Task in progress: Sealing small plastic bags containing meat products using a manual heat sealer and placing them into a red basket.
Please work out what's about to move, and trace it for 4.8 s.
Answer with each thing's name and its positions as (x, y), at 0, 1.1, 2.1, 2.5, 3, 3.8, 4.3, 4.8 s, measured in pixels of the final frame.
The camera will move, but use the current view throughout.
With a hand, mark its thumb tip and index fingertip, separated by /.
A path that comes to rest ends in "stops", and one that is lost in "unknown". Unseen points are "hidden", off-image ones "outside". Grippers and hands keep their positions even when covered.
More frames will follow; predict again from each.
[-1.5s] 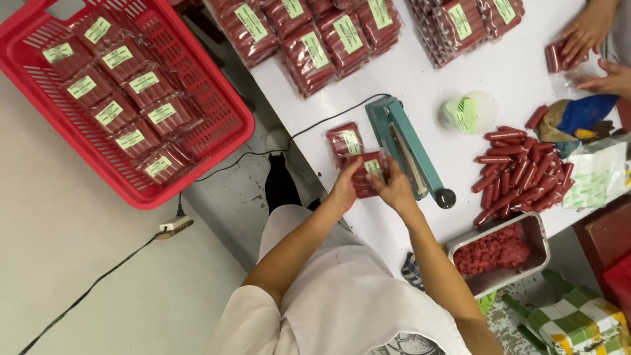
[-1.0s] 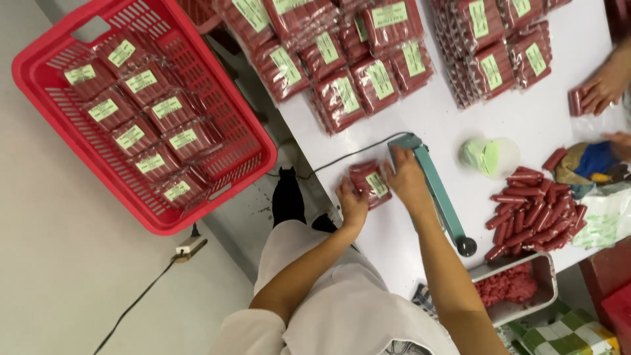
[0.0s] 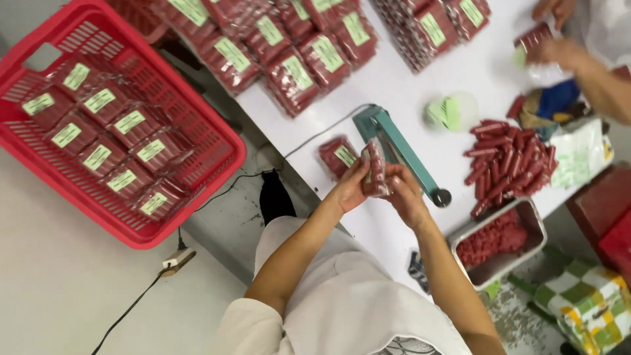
labelled bag of red sausages: (375, 169) (382, 169) (388, 182) (348, 174) (344, 163) stops
labelled bag of red sausages: hidden hidden (327, 1) (327, 1) (327, 1) (362, 127) (370, 196) (389, 178)
left hand: (374, 159)/(377, 153) (388, 160)/(373, 158) (390, 182)/(378, 172) (343, 169)/(332, 163) (343, 174)/(319, 158) (337, 132)/(354, 133) (370, 192)/(368, 177) (392, 171)/(380, 166)
right hand: (393, 177)/(384, 170) (407, 175)/(416, 179) (421, 169)/(428, 164) (350, 173)/(357, 159) (348, 104)/(354, 82) (366, 152)/(374, 132) (414, 186)/(425, 170) (413, 169)/(423, 173)

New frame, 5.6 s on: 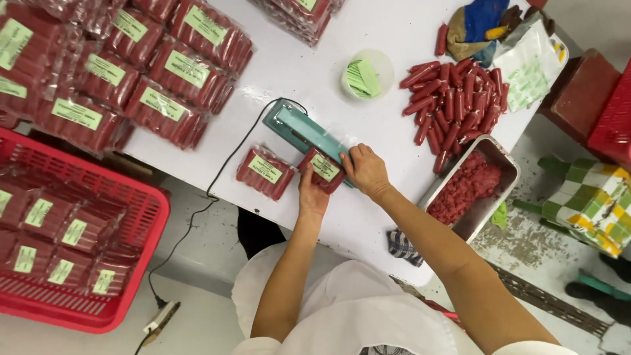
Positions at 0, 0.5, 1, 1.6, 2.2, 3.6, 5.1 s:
teal manual heat sealer: (309, 135) (320, 140) (336, 129) stops
labelled bag of red sausages: (322, 170) (331, 185) (272, 185) (259, 191) (94, 266) (128, 244) (128, 244)
left hand: (310, 156)/(313, 153) (328, 175)/(321, 172) (269, 179)/(256, 175) (240, 177)/(241, 175) (74, 268)/(109, 246) outside (104, 135)/(98, 129)
right hand: (342, 157)/(353, 159) (359, 154)/(363, 155) (281, 176)/(282, 158) (253, 179)/(274, 159) (98, 273)/(95, 240) (71, 182)/(101, 180) (62, 83)/(57, 73)

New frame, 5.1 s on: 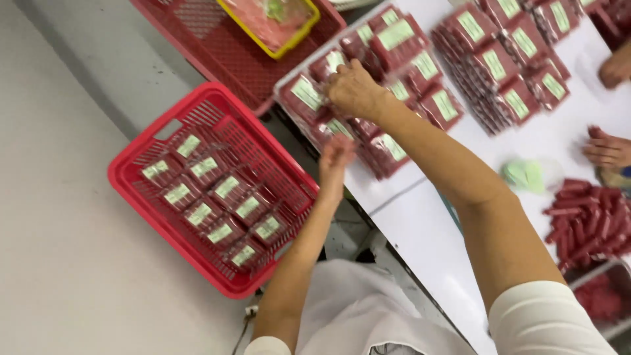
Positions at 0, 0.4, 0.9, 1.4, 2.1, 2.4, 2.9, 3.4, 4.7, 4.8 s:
teal manual heat sealer: (477, 197) (477, 197) (461, 207) (455, 202) (469, 207) (488, 214) (479, 217) (479, 217) (478, 209) (480, 209)
labelled bag of red sausages: hidden (445, 237) (467, 242) (471, 223) (470, 222) (465, 241) (412, 218) (418, 216) stops
labelled bag of red sausages: (442, 106) (442, 106) (442, 106) (442, 106) (442, 106) (442, 106) (442, 106) (464, 170) (472, 227) (471, 228)
left hand: (350, 148)/(343, 142) (432, 213)/(432, 211) (465, 222)/(456, 223) (464, 202)/(449, 206) (470, 206)/(461, 208) (466, 232)/(456, 226) (412, 209)/(402, 208) (437, 183)/(416, 169) (466, 216)/(451, 219) (461, 215)/(450, 220)
right hand: (336, 104)/(338, 97) (432, 217)/(441, 210) (510, 230)/(512, 231) (493, 229)/(498, 234) (504, 223)/(507, 231) (510, 235)/(515, 232) (455, 120)/(464, 104) (460, 180)/(464, 169) (494, 233)/(496, 235) (495, 232)/(496, 235)

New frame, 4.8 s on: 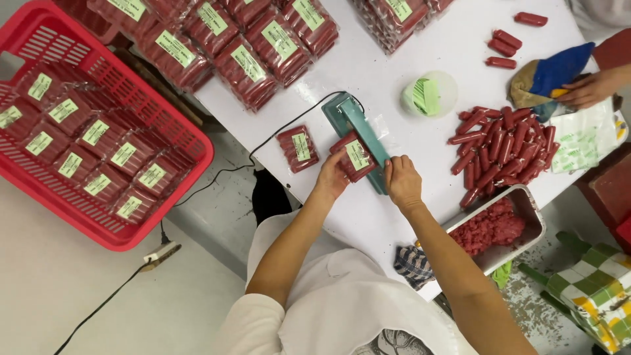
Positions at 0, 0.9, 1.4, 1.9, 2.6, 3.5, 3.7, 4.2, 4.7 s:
teal manual heat sealer: (360, 136) (329, 126) (329, 126) (329, 126) (357, 130) (359, 134) (365, 132) stops
labelled bag of red sausages: (354, 158) (290, 146) (289, 145) (289, 145) (289, 145) (289, 145) (289, 145) hidden hidden
labelled bag of red sausages: (246, 67) (246, 67) (242, 74) (323, 159) (349, 146) (342, 159) (328, 171) (300, 153) (289, 146)
labelled bag of red sausages: (278, 42) (278, 42) (278, 42) (278, 42) (278, 42) (278, 42) (278, 42) (278, 46) (307, 131)
left hand: (346, 145)/(340, 153) (303, 147)/(285, 144) (223, 83)/(226, 83) (315, 141)/(317, 141) (344, 130)/(338, 133) (336, 147)/(334, 145) (322, 153)/(319, 149) (307, 158)/(279, 149) (297, 120)/(301, 116)
right hand: (386, 162)/(391, 166) (293, 112)/(297, 96) (244, 92)/(270, 68) (350, 133)/(364, 132) (374, 156)/(388, 158) (388, 153)/(391, 151) (327, 166)/(338, 155) (275, 60)/(295, 29) (305, 145)/(317, 121)

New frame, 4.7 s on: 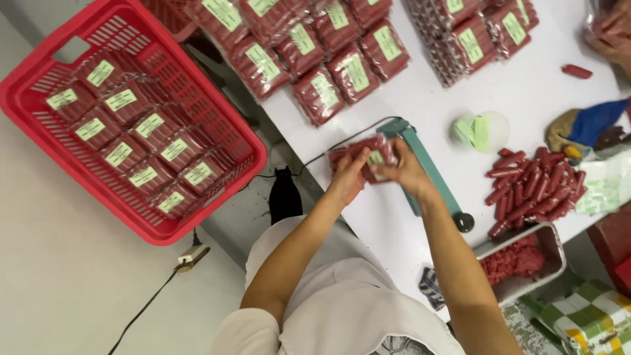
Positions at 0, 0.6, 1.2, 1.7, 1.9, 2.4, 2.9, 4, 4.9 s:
teal manual heat sealer: (422, 166) (410, 161) (410, 158) (417, 165) (420, 166) (420, 166) (420, 166) (420, 166) (405, 161)
labelled bag of red sausages: (377, 159) (401, 198) (414, 179) (400, 186) (390, 201) (349, 175) stops
labelled bag of red sausages: hidden hidden hidden hidden hidden hidden hidden (398, 199) (404, 182)
left hand: (371, 147)/(370, 143) (400, 182)/(395, 179) (397, 159)/(399, 166) (396, 180)/(387, 172) (391, 194)/(382, 181) (353, 174)/(327, 164) (339, 168)/(318, 160) (395, 185)/(393, 177) (402, 164)/(395, 165)
right hand: (371, 170)/(383, 148) (433, 186)/(440, 191) (430, 184)/(431, 190) (442, 186)/(444, 192) (399, 194)/(410, 180) (365, 144)/(376, 128) (360, 135)/(366, 135) (436, 184)/(450, 169) (434, 182)/(433, 190)

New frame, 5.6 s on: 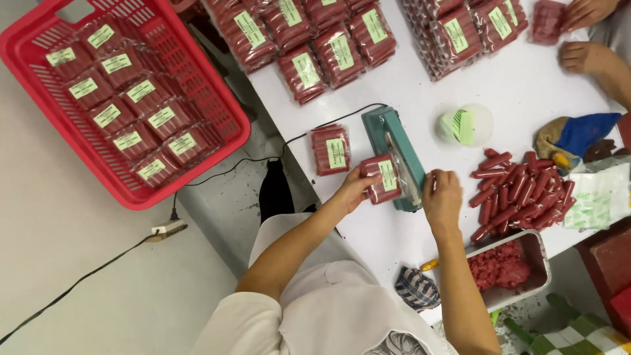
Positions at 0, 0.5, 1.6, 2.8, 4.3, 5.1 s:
labelled bag of red sausages: (382, 178) (337, 153) (193, 121) (213, 117) (209, 103) (214, 112)
labelled bag of red sausages: (303, 73) (303, 73) (303, 73) (303, 73) (300, 73) (350, 173)
left hand: (385, 176)/(377, 165) (341, 141)/(328, 131) (200, 125)/(208, 126) (220, 117)/(217, 100) (202, 91)/(200, 86) (353, 155)/(349, 160)
right hand: (431, 175)/(433, 174) (347, 147)/(356, 135) (185, 123)/(218, 110) (231, 151)/(232, 130) (301, 93)/(317, 72) (412, 163)/(413, 161)

